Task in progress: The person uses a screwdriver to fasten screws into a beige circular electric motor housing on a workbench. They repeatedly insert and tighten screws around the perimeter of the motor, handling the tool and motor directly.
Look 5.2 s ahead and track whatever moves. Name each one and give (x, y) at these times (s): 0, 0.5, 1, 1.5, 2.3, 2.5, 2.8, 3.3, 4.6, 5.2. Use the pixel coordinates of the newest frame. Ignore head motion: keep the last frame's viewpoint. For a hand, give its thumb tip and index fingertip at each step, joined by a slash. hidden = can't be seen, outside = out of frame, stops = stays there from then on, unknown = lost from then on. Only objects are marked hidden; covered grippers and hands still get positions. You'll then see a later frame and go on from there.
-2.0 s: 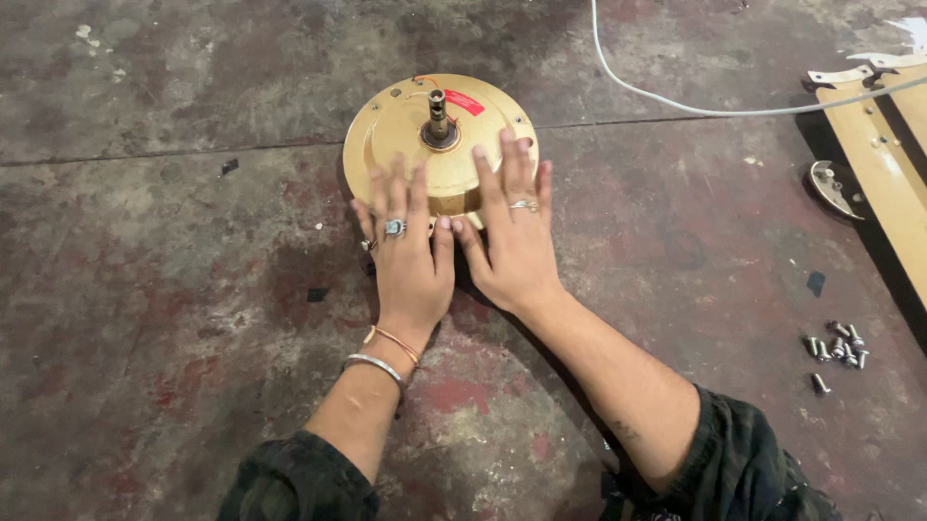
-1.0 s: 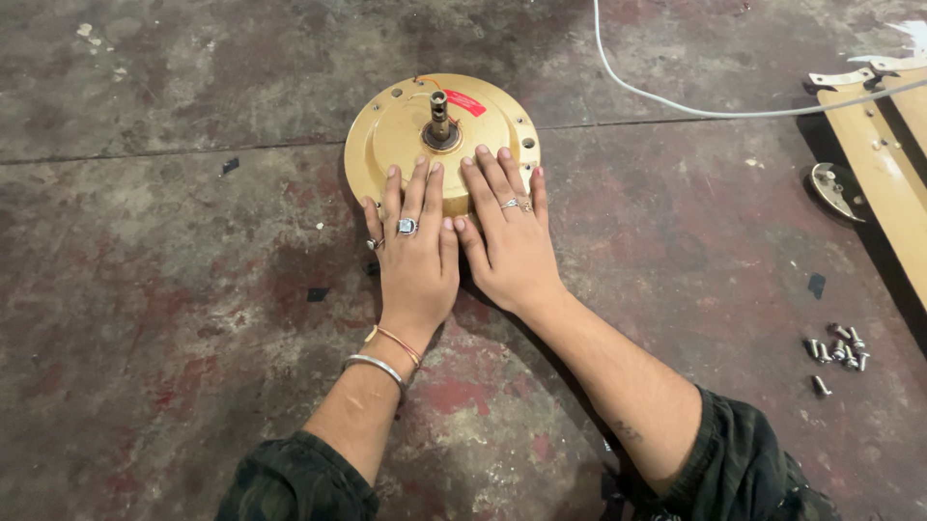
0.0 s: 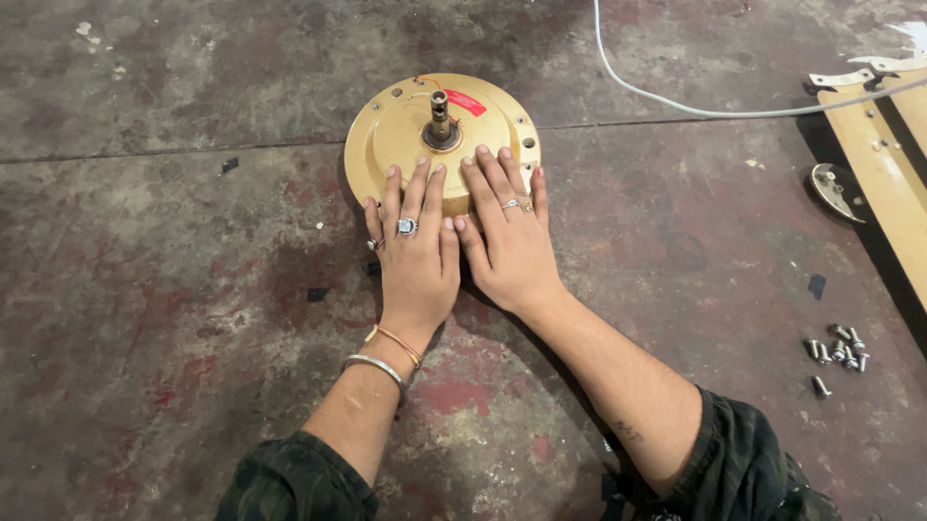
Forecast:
black-handled screwdriver: hidden hidden hidden hidden hidden hidden hidden (410, 282) (563, 110) (562, 139)
left hand: (447, 222)/(440, 170) (448, 218)/(438, 164) (447, 217)/(440, 167) (448, 219)/(439, 169) (440, 210)/(365, 158) (439, 223)/(377, 184) (418, 212)/(367, 177) (378, 191)/(362, 172) (359, 200)/(355, 167) (356, 195)/(352, 180)
right hand: (461, 220)/(470, 161) (462, 216)/(469, 157) (461, 217)/(468, 163) (463, 218)/(470, 162) (450, 221)/(483, 146) (454, 258)/(462, 166) (452, 249)/(446, 217) (441, 291)/(428, 265) (569, 123)/(576, 104) (543, 151)/(540, 128)

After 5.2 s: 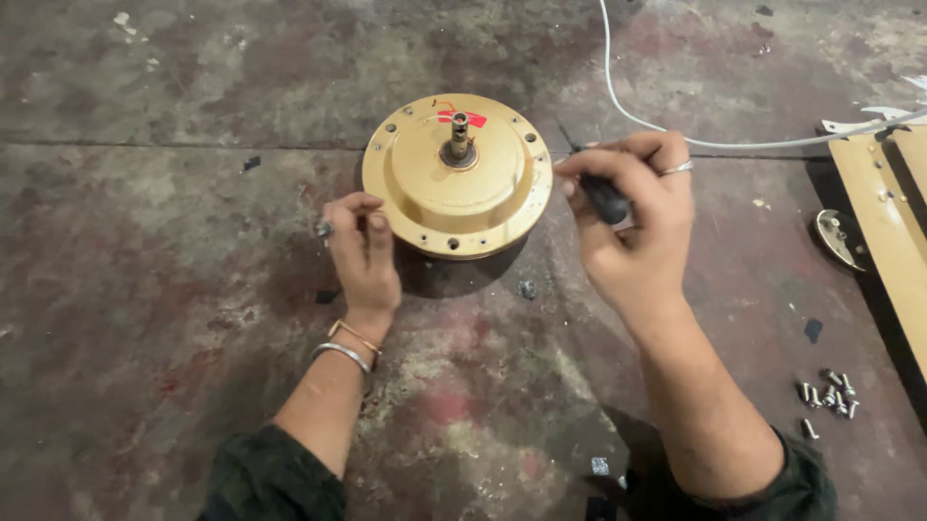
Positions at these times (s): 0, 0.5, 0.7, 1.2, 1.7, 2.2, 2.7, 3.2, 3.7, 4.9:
black-handled screwdriver: (594, 178) (563, 198) (583, 199) (606, 263) (613, 254) (618, 251) (619, 254) (614, 246) (606, 266) (540, 217)
small silver screw: hidden hidden hidden hidden hidden hidden (911, 352) (642, 245) (474, 255) (484, 258)
left hand: (381, 214)/(377, 197) (487, 273)/(388, 175) (492, 262)/(391, 179) (496, 259)/(444, 198) (741, 394)/(774, 373) (860, 355)/(897, 336) (902, 353)/(908, 343) (645, 263)/(651, 230) (477, 258)/(473, 218) (487, 262)/(487, 250)
right hand: (573, 187)/(573, 167) (549, 210)/(549, 187) (573, 232)/(565, 189) (589, 287)/(600, 258) (601, 296)/(602, 250) (608, 299)/(603, 253) (609, 297)/(603, 253) (591, 288)/(597, 244) (585, 298)/(587, 270) (530, 247)/(517, 212)

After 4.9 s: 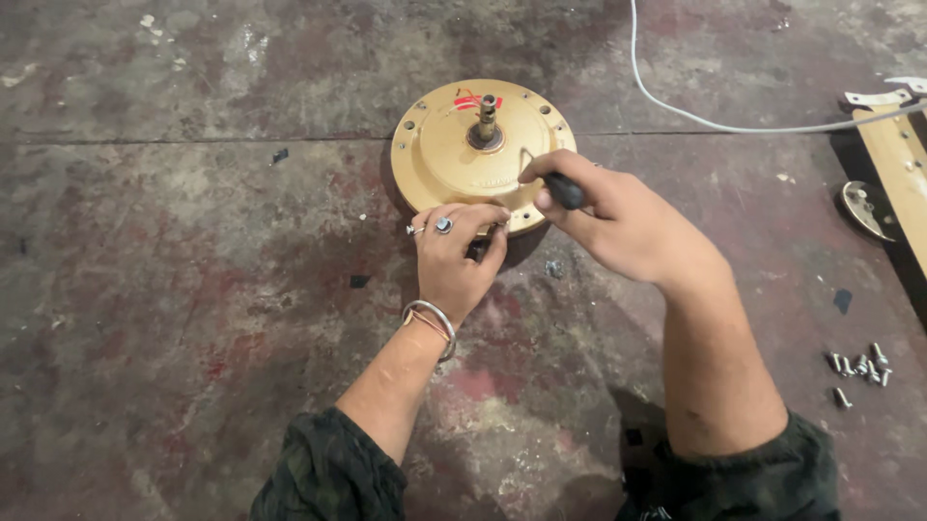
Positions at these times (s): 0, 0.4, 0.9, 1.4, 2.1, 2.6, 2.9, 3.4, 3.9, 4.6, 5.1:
black-handled screwdriver: (553, 179) (582, 174) (583, 173) (579, 175) (579, 174) (578, 167) (578, 167) (576, 169) (576, 168) (573, 169) (589, 170)
left hand: (503, 229)/(503, 216) (500, 233)/(502, 204) (497, 236)/(500, 225) (498, 239)/(501, 226) (498, 237)/(492, 198) (499, 229)/(491, 201) (501, 230)/(500, 218) (504, 228)/(499, 223) (505, 228)/(498, 225) (507, 234)/(500, 234) (518, 248)/(498, 205)
right hand: (544, 207)/(531, 176) (566, 195)/(558, 172) (570, 194)/(562, 168) (565, 197)/(556, 169) (566, 197)/(557, 167) (566, 188)/(558, 161) (565, 187)/(559, 160) (562, 190)/(557, 161) (561, 188)/(553, 159) (560, 191)/(552, 158) (573, 179)/(570, 141)

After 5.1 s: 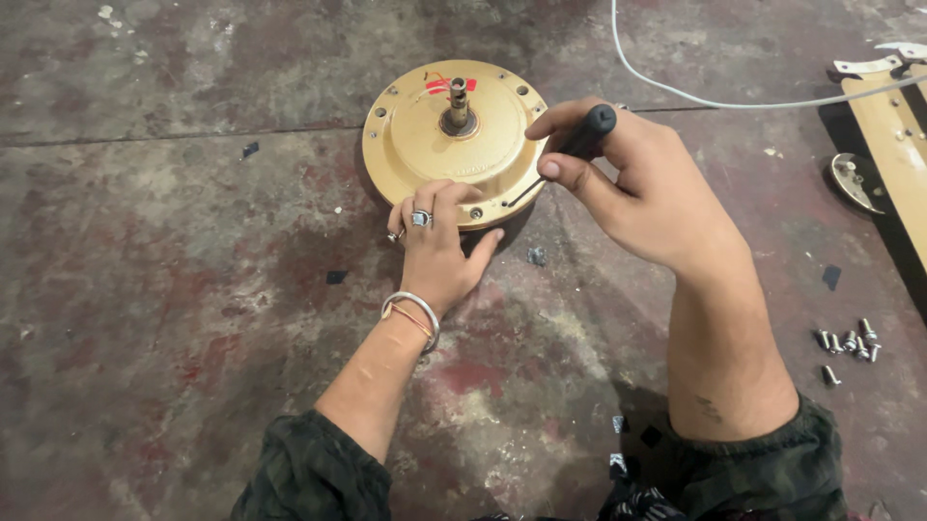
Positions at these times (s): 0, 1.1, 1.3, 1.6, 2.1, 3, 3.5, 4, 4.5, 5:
black-handled screwdriver: (562, 156) (507, 169) (509, 164) (508, 159) (515, 162) (481, 174) (511, 149) (500, 171) (474, 159) (488, 147)
left hand: (497, 238)/(474, 196) (498, 234)/(472, 185) (498, 233)/(472, 185) (500, 235)/(471, 184) (499, 238)/(472, 188) (498, 232)/(459, 182) (488, 218)/(475, 198) (491, 209)/(472, 208) (492, 218)/(481, 215) (486, 210)/(474, 210)
right hand: (545, 166)/(542, 125) (498, 177)/(499, 107) (501, 177)/(505, 106) (514, 172)/(509, 86) (532, 162)/(518, 78) (504, 187)/(466, 144) (518, 132)/(525, 66) (502, 144)/(519, 110) (474, 166)/(469, 73) (463, 153)/(495, 87)

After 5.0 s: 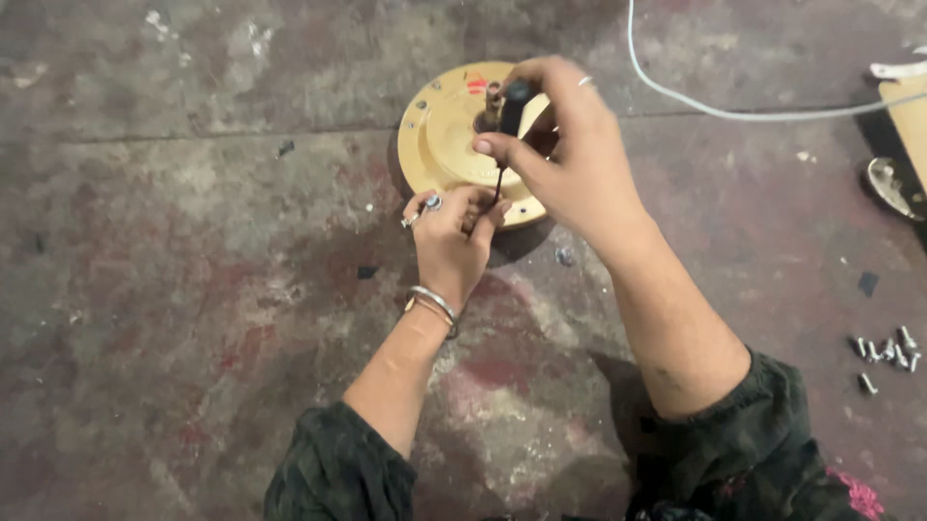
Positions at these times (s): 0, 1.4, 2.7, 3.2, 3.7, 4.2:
black-handled screwdriver: (505, 140) (506, 158) (509, 156) (515, 155) (507, 153) (521, 156)
left hand: (505, 203)/(493, 203) (502, 208)/(506, 192) (505, 210)/(497, 203) (507, 215)/(501, 194) (503, 211)/(502, 203) (508, 212)/(495, 180)
right hand: (483, 146)/(513, 84) (498, 148)/(486, 116) (515, 139)/(496, 67) (510, 139)/(547, 107) (529, 144)/(502, 88) (499, 143)/(542, 111)

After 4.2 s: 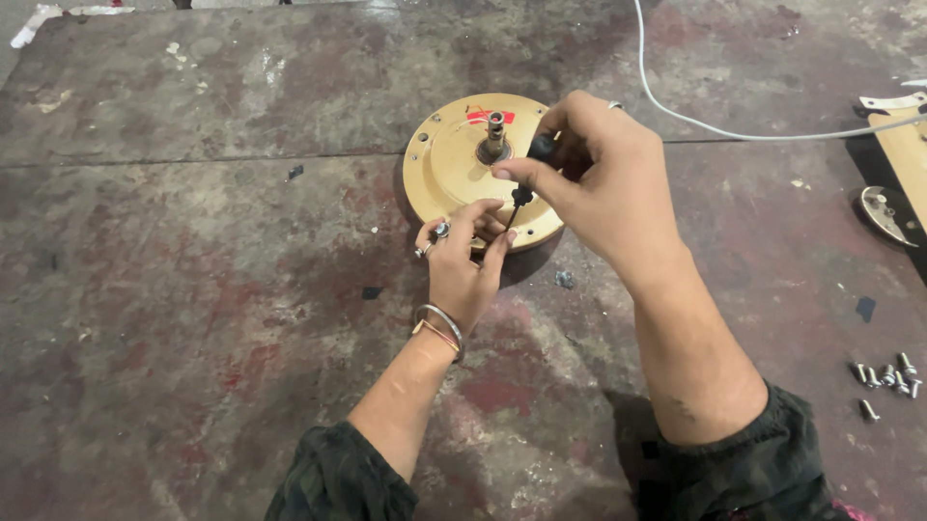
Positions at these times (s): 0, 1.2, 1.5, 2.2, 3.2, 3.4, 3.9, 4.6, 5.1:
black-handled screwdriver: (527, 182) (528, 183) (533, 187) (514, 188) (502, 187) (501, 187) (537, 171) (536, 170) (513, 166)
left hand: (513, 235)/(501, 204) (507, 232)/(509, 220) (520, 238)/(510, 223) (519, 238)/(517, 222) (504, 235)/(505, 220) (506, 241)/(502, 222) (498, 239)/(473, 196) (512, 238)/(484, 191) (509, 234)/(500, 219)
right hand: (506, 170)/(547, 139) (529, 172)/(505, 133) (505, 176)/(542, 148) (504, 199)/(501, 161) (514, 226)/(525, 213) (513, 225)/(517, 218) (522, 209)/(526, 204) (512, 210)/(537, 213) (520, 210)/(505, 192)

